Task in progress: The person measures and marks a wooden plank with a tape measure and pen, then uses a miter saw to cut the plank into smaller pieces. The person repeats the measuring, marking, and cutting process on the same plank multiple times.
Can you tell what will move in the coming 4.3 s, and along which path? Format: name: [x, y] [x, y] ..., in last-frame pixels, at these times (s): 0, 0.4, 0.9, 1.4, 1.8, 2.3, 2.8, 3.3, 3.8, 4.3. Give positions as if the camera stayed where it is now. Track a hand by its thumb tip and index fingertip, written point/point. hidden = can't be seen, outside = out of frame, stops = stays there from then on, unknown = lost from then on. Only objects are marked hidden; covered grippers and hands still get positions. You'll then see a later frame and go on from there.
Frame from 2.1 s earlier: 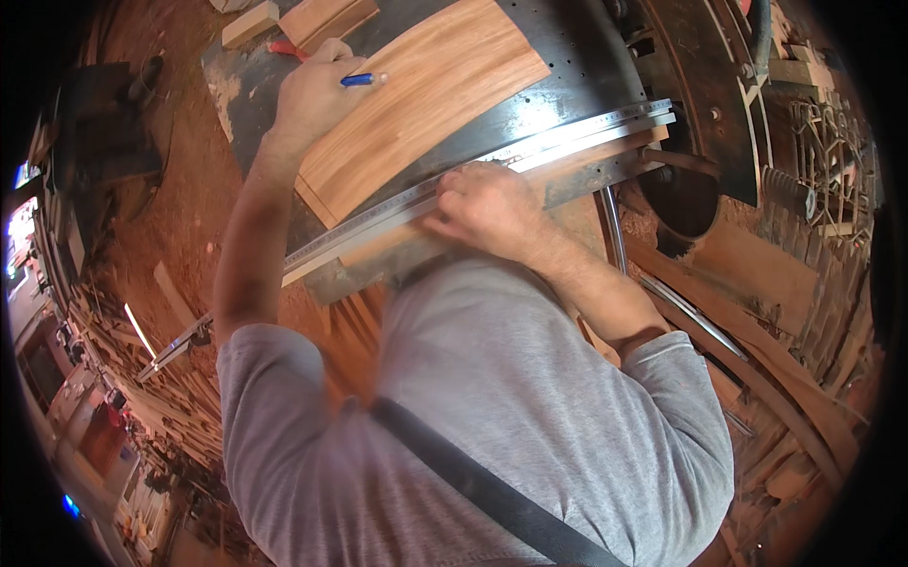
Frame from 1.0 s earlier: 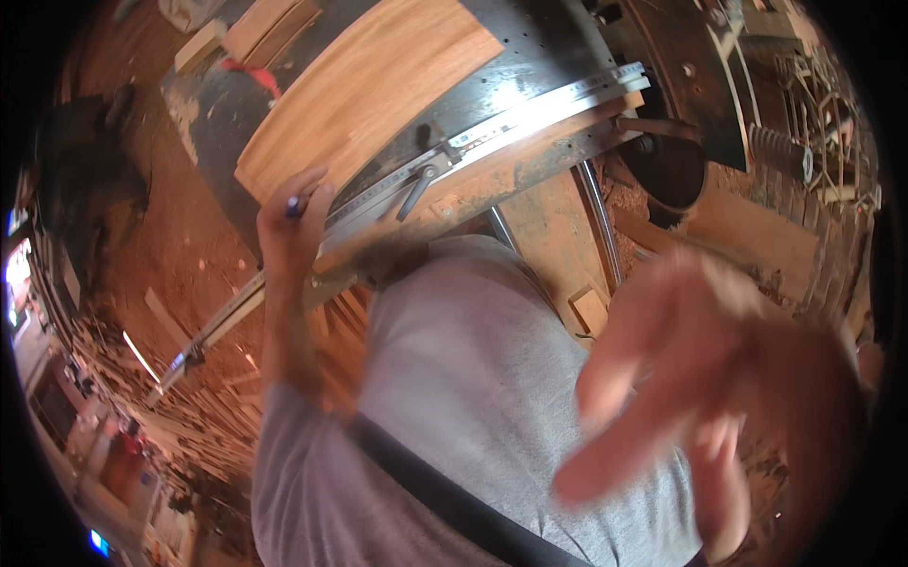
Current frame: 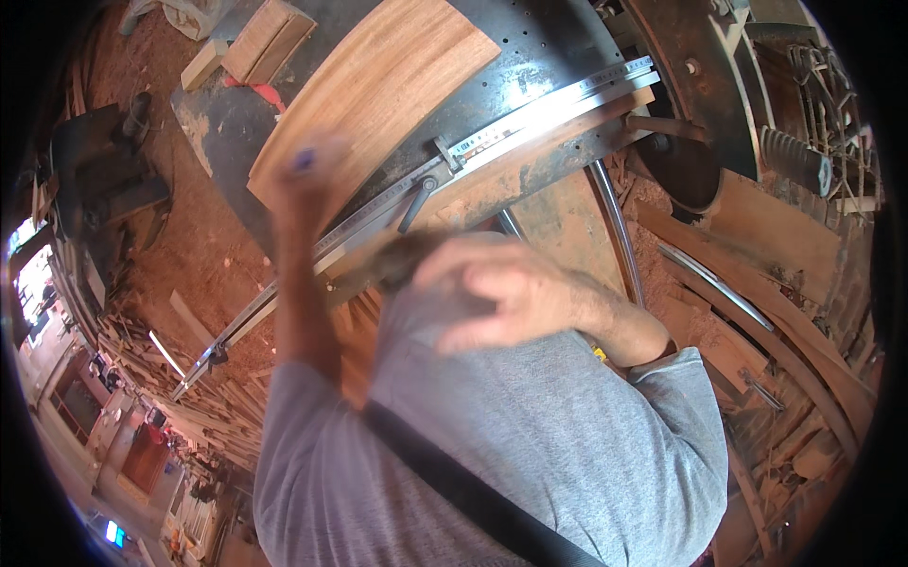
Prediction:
wide wooden plank: [366, 102] [375, 99] [482, 61] [505, 56] [514, 47] [513, 52] [503, 50] [501, 56] [484, 50] [484, 50]
blue pen: [304, 159] [247, 195] [340, 100] [371, 75] [386, 64] [385, 63] [364, 74] [240, 56] [510, 25] [246, 12]
large wooden block: [268, 43] [268, 43] [268, 43] [268, 43] [268, 43] [268, 43] [268, 43] [272, 37] [542, 21] [542, 15]
left hand: [334, 145]/[327, 136] [270, 181]/[259, 162] [373, 104]/[350, 80] [405, 80]/[380, 56] [419, 71]/[391, 45] [420, 72]/[395, 49] [406, 80]/[383, 59] [272, 73]/[238, 44] [534, 66]/[492, 8] [257, 21]/[233, 9]
right hand: [447, 354]/[475, 303] [426, 145]/[454, 148] [454, 173]/[479, 180] [449, 165]/[460, 161] [445, 156]/[467, 156] [459, 0]/outside outside [457, 70]/[485, 60] [473, 142]/[503, 130] [478, 143]/[507, 129]

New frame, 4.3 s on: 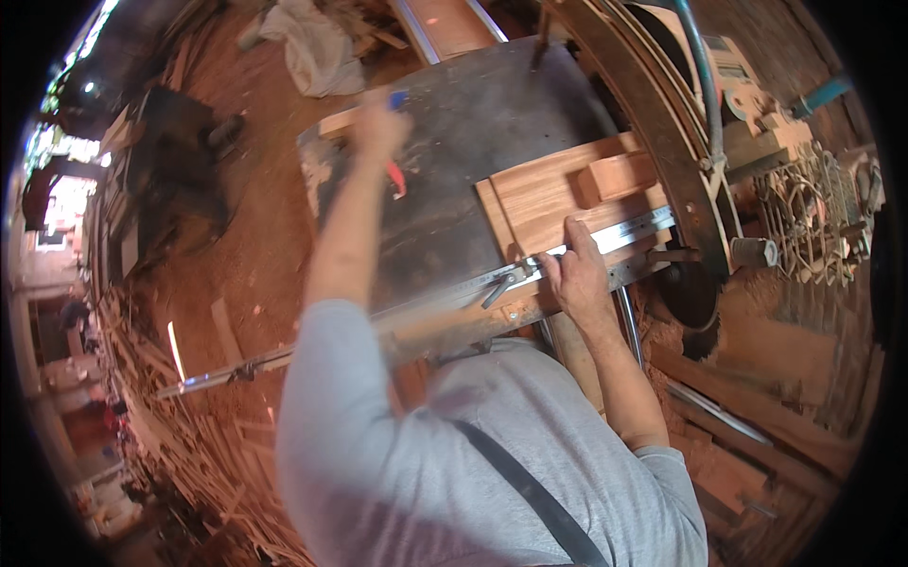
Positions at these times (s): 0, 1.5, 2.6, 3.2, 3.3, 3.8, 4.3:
blue pen: [397, 99] [532, 159] hidden [393, 265] [396, 269] stops
clamp lever with teal handle: [701, 64] [697, 103] hidden [744, 106] [749, 101] [766, 108] [774, 122]
left hand: [404, 112]/[387, 91] [546, 163]/[533, 158] [404, 249]/[413, 244] [403, 252]/[398, 249] stops
right hand: [544, 259]/[566, 252] outside [797, 83]/[796, 91] [775, 50]/[789, 78] [782, 51]/[796, 85] [783, 52]/[799, 86] [789, 61]/[797, 95]

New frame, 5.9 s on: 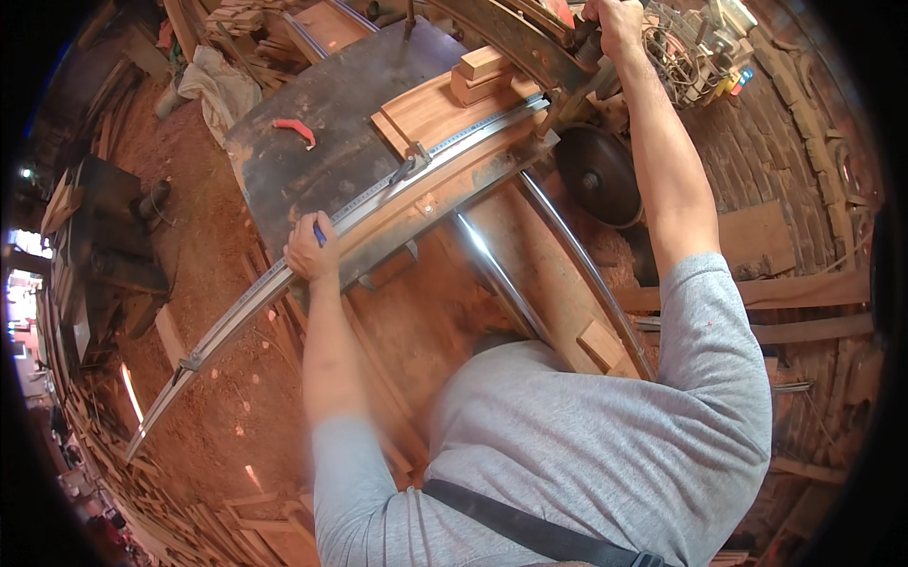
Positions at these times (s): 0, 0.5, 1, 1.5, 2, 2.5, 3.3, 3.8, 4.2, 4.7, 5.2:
blue pen: [319, 232] [318, 227] [317, 228] [312, 226] [312, 221] [309, 222] [309, 220] [311, 214] [313, 216] [320, 225] [328, 252]
sliding saw table with metal fence: [366, 135] [364, 130] [369, 133] [372, 129] [374, 129] [374, 134] [373, 134] [372, 133] [368, 134] [374, 134] [386, 152]
clamp lever with teal handle: [590, 31] [588, 23] [594, 32] [590, 24] [590, 10] [587, 20] [578, 22] [560, 17] [548, 21] [580, 32] [666, 85]
left hand: [321, 213]/[318, 216] [319, 209]/[316, 212] [320, 210]/[315, 211] [315, 210]/[311, 213] [314, 205]/[310, 210] [313, 206]/[308, 210] [313, 203]/[308, 208] [314, 199]/[311, 205] [316, 202]/[313, 203] [321, 210]/[318, 210] [330, 233]/[327, 231]
right hand: outside outside outside outside outside outside outside outside outside outside [698, 72]/[687, 83]

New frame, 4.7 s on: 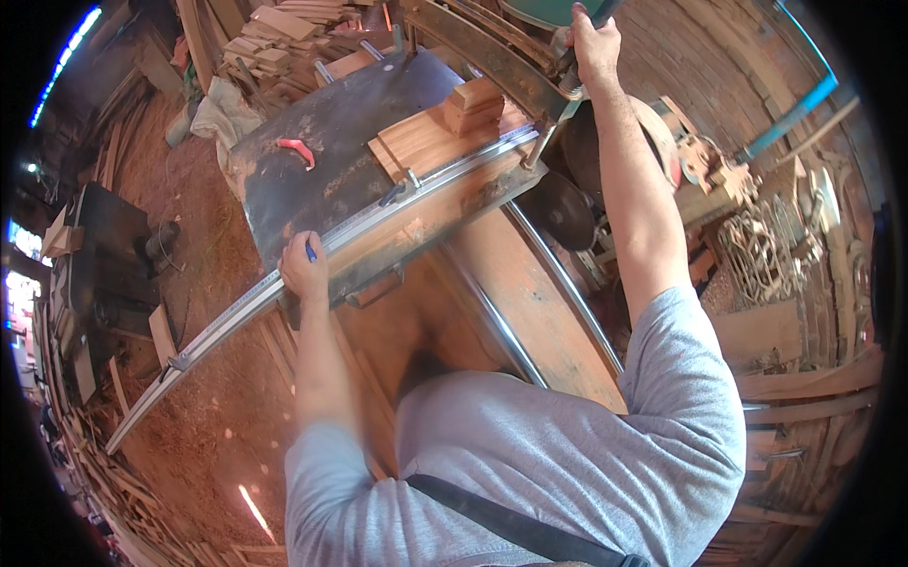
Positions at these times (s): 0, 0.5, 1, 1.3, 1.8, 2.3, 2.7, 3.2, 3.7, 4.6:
blue pen: [311, 251] [316, 278] [329, 296] [335, 298] [319, 299] [304, 301] [304, 303] [342, 308] [349, 265] [368, 186]
sliding saw table with metal fence: [365, 160] [368, 171] [375, 188] [380, 170] [371, 182] stops
clamp lever with teal handle: [570, 54] [652, 87] [706, 161] [707, 170] [540, 19] stops
left hand: [313, 236]/[310, 235] [319, 258]/[317, 256] [328, 277]/[326, 273] [333, 277]/[332, 274] [317, 274]/[313, 271] [308, 282]/[306, 278] [308, 285]/[307, 281] [344, 293]/[340, 289] [348, 305]/[344, 298] [394, 192]/[375, 159]
right hand: [579, 6]/[578, 15] [685, 74]/[676, 89] [738, 170]/[723, 172] [801, 149]/[776, 139] [785, 43]/[791, 58] [790, 151]/[798, 144] [797, 156]/[796, 143] unknown

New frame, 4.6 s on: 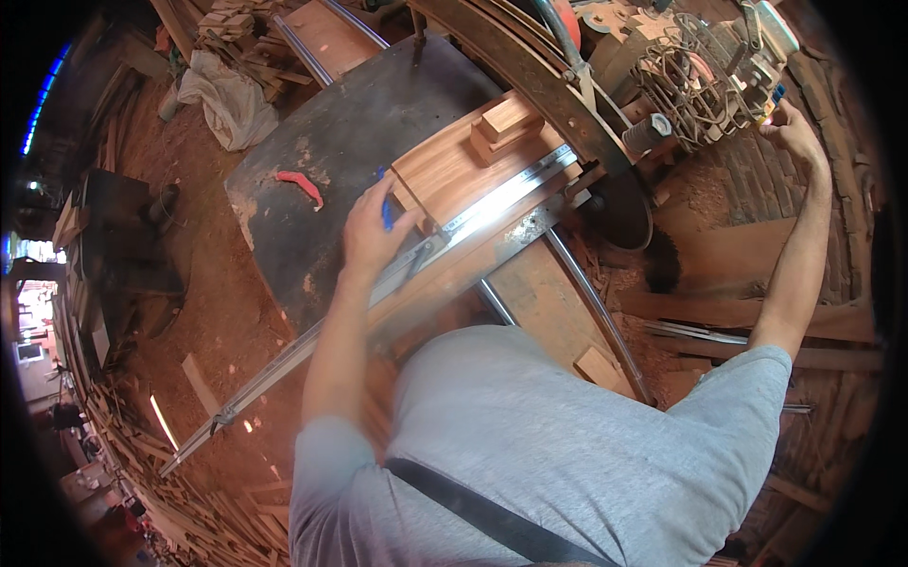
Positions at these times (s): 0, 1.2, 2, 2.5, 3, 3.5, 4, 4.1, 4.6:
wide wooden plank: [471, 163] [471, 163] [470, 160] [328, 243] [278, 376] [328, 527] outside outside outside
blue pen: [386, 208] [333, 146] [396, 189] [263, 273] [281, 427] [422, 510] [541, 529] [556, 529] [586, 542]
large wooden block: [505, 136] [361, 126] [357, 135] [357, 135] hidden hidden hidden hidden hidden
small pale wooden block: [508, 116] [348, 113] [347, 115] [347, 115] hidden hidden hidden hidden hidden
left hand: [414, 212]/[389, 177] [365, 145]/[324, 130] [416, 201]/[412, 206] [279, 259]/[289, 266] [292, 421]/[288, 407] [397, 501]/[397, 502] [524, 534]/[524, 531] [541, 535]/[541, 529] [581, 553]/[571, 546]
right hand: [765, 124]/[764, 109] [502, 254]/[507, 241] [463, 258]/[469, 255] [432, 294]/[439, 285] [348, 306]/[336, 318] [314, 440]/[319, 446] [447, 562]/[445, 556] outside/[466, 563] outside

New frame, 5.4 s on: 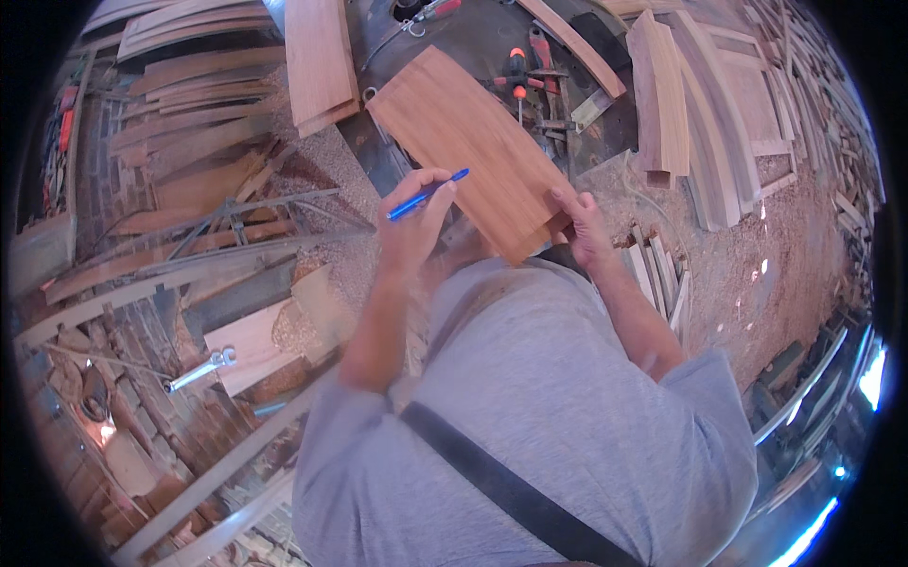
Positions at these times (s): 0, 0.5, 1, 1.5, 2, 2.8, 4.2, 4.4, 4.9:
wide wooden plank: [472, 149] [478, 148] [399, 174] [411, 167] [413, 172] [478, 145] [473, 151] [430, 133] [389, 143]
blue pen: [426, 196] [374, 95] [297, 63] [299, 63] [306, 67] [344, 86] [341, 87] stops
left hand: [446, 184]/[446, 178] [377, 81]/[376, 76] [269, 86]/[284, 69] [276, 90]/[289, 79] [283, 88]/[296, 79] [350, 67]/[367, 65] [357, 68]/[368, 69] [349, 61]/[366, 56] [339, 57]/[362, 55]
right hand: [557, 189]/[568, 198] [546, 208]/[542, 196] [505, 277]/[519, 266] [517, 249]/[525, 246] [518, 244]/[533, 236] [542, 199]/[542, 186] [514, 219]/[526, 191] [454, 242]/[475, 206] [411, 254]/[444, 240]

